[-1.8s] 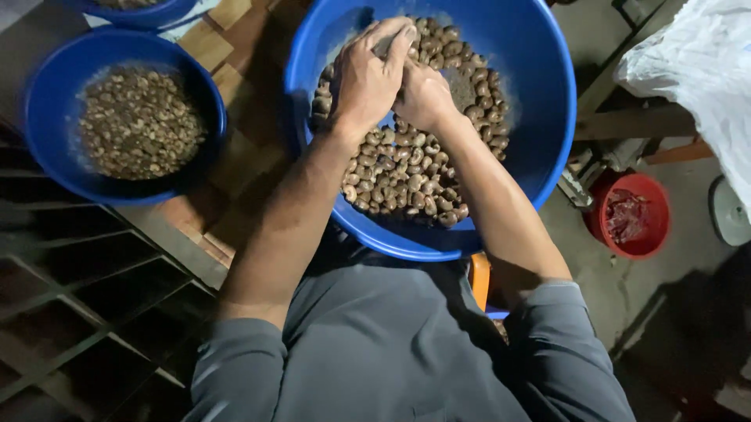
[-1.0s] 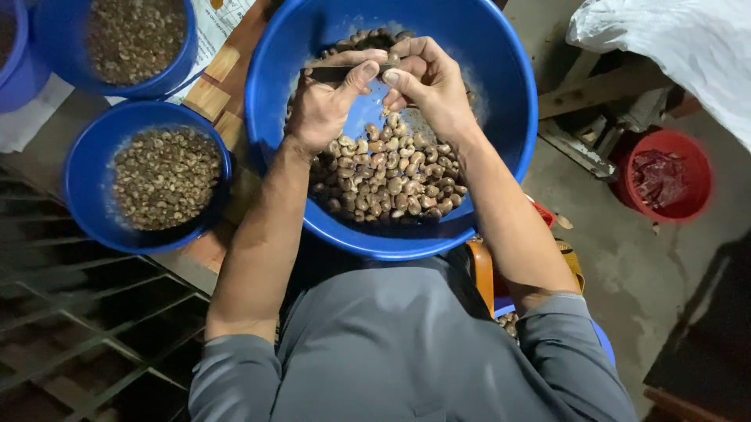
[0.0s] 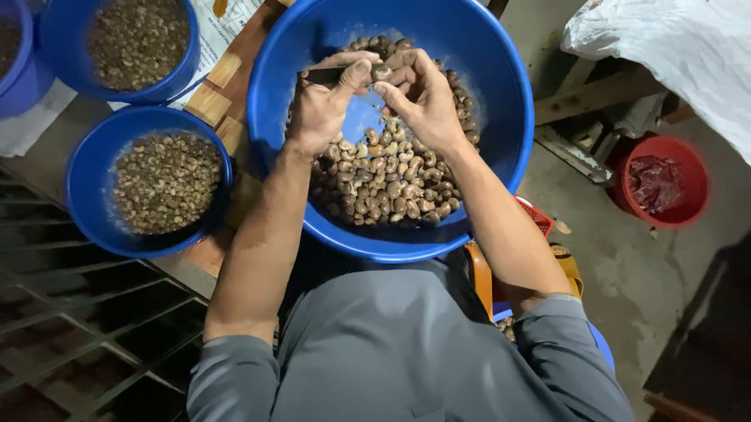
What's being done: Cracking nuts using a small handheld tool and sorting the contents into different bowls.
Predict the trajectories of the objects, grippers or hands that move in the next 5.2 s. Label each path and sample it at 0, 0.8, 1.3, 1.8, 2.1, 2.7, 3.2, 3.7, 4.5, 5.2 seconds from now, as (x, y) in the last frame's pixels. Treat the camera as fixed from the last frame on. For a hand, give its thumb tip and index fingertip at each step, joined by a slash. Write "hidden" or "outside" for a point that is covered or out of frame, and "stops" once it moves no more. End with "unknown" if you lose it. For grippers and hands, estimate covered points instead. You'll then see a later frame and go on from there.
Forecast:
small dark metal blade: (324, 75) (338, 78) (342, 81) (330, 75) (327, 76) (332, 79) (336, 80) (333, 76) (337, 81) (312, 75)
left hand: (366, 64)/(376, 59) (381, 70)/(389, 65) (382, 73)/(386, 65) (372, 65)/(382, 58) (370, 61)/(381, 59) (365, 68)/(374, 59) (357, 68)/(367, 83) (358, 65)/(366, 60) (353, 71)/(359, 59) (345, 58)/(357, 50)
right hand: (375, 86)/(388, 69) (383, 81)/(390, 64) (379, 85)/(389, 71) (384, 81)/(385, 63) (387, 82)/(384, 64) (432, 86)/(428, 75) (528, 300)/(527, 299) (513, 334)/(525, 326) (380, 87)/(391, 68) (374, 66)/(367, 53)

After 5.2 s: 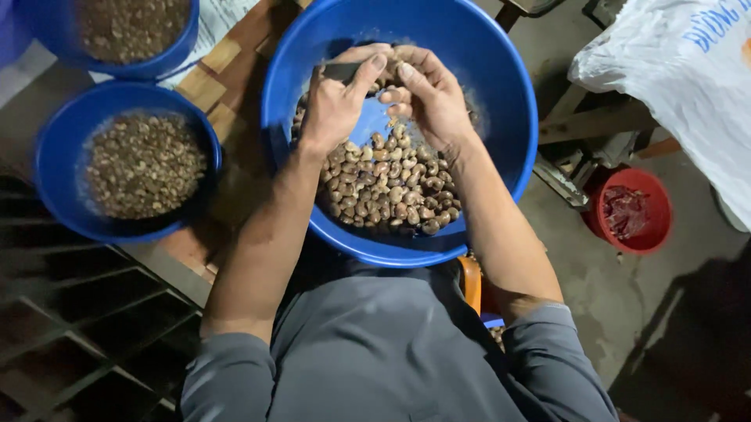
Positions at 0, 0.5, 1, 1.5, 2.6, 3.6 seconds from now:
small dark metal blade: (341, 71) (344, 69) (350, 75) (356, 80) (351, 76) (360, 81)
left hand: (379, 59)/(388, 52) (384, 57)/(394, 55) (386, 63)/(393, 60) (391, 71)/(397, 69) (388, 66)/(397, 60) (400, 70)/(408, 65)
right hand: (401, 70)/(394, 56) (392, 77)/(390, 52) (388, 83)/(388, 56) (386, 87)/(390, 64) (385, 88)/(397, 79) (399, 80)/(389, 58)

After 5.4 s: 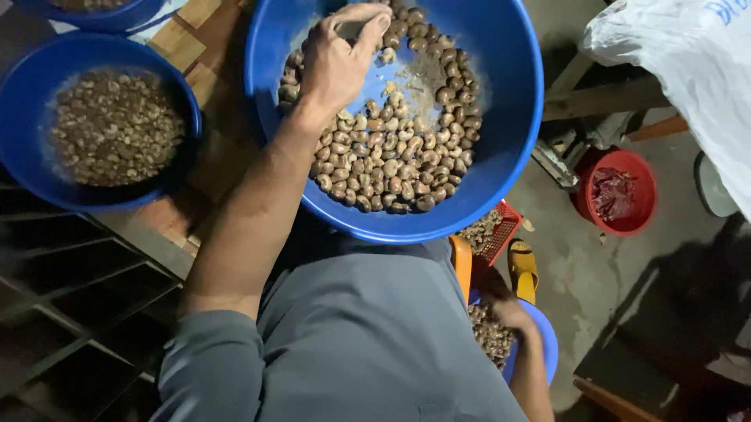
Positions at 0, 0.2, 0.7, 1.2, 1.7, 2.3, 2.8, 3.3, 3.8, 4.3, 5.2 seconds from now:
left hand: (383, 19)/(390, 11) (384, 21)/(391, 14) (379, 21)/(386, 10) (372, 20)/(374, 5) (383, 15)/(395, 7) (388, 20)/(398, 16) (389, 20)/(397, 16) (385, 20)/(392, 19) (385, 20)/(394, 18) (393, 20)/(402, 16) (383, 22)/(391, 16)
right hand: (489, 312)/(476, 297) (474, 317)/(476, 310) (493, 133)/(494, 117) (379, 64)/(379, 22) (398, 38)/(397, 17) (393, 45)/(398, 20) (389, 45)/(397, 22) (381, 49)/(394, 28) (389, 45)/(390, 33) (403, 39)/(392, 20) (431, 36)/(419, 41)

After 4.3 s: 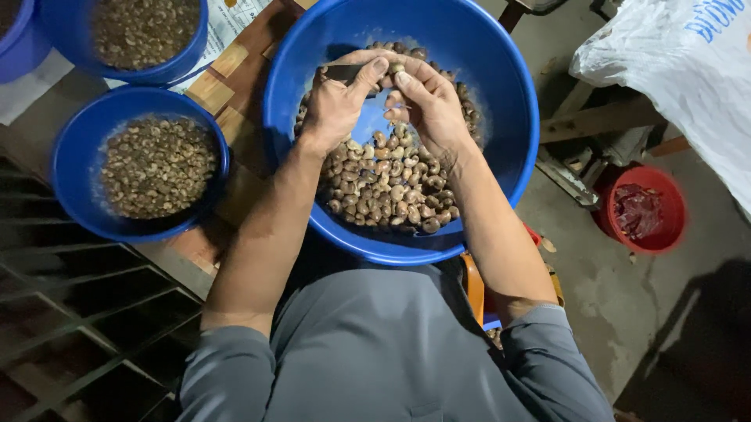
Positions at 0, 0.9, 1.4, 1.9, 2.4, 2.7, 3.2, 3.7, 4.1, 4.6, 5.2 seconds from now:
left hand: (384, 63)/(393, 59) (378, 64)/(386, 58) (380, 66)/(389, 62) (383, 66)/(388, 66) (365, 57)/(371, 48) (362, 57)/(370, 50) (375, 59)/(384, 51) (384, 63)/(394, 57) (380, 61)/(389, 56) (379, 61)/(387, 56) (385, 63)/(396, 57)
right hand: (397, 77)/(388, 61) (420, 73)/(411, 78) (523, 288)/(512, 287) (531, 317)/(538, 317) (435, 100)/(447, 97) (385, 86)/(389, 72) (394, 59)/(386, 57) (392, 78)/(390, 51) (382, 83)/(385, 55) (383, 85)/(385, 59) (390, 82)/(385, 65)

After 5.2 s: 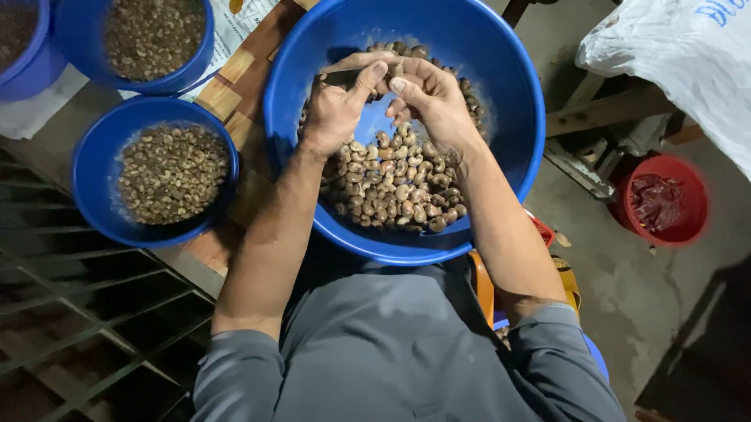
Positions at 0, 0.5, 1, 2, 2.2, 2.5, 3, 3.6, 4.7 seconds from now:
left hand: (384, 65)/(395, 59) (377, 64)/(386, 56) (379, 66)/(387, 59) (372, 67)/(377, 57) (368, 68)/(372, 63) (367, 65)/(371, 59) (381, 69)/(391, 60) stops
right hand: (391, 83)/(386, 66) (409, 76)/(399, 72) (557, 240)/(552, 252) (432, 120)/(432, 108) (382, 100)/(380, 75) (389, 105)/(381, 66) (383, 83)/(387, 75) (396, 91)/(396, 73) (395, 83)/(390, 69)

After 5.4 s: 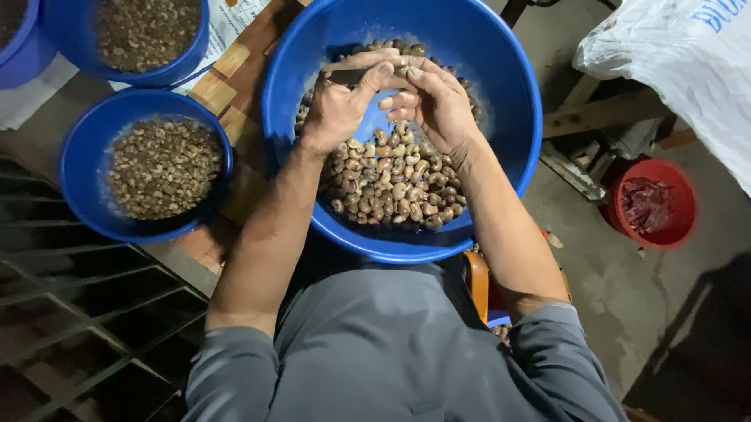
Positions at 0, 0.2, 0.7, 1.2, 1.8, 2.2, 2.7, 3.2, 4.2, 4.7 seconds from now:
left hand: (386, 65)/(395, 58) (386, 65)/(397, 58) (375, 65)/(384, 55) (383, 67)/(390, 62) (380, 72)/(385, 66) (382, 78)/(388, 75) (382, 72)/(388, 63) (389, 62)/(394, 55) (387, 69)/(394, 66) (396, 69)/(403, 66)
right hand: (410, 73)/(392, 66) (408, 72)/(391, 66) (479, 134)/(478, 138) (506, 339)/(512, 344) (548, 209)/(554, 206) (423, 87)/(425, 77) (399, 83)/(407, 82) (395, 80)/(392, 56) (389, 83)/(395, 59) (394, 85)/(399, 61)

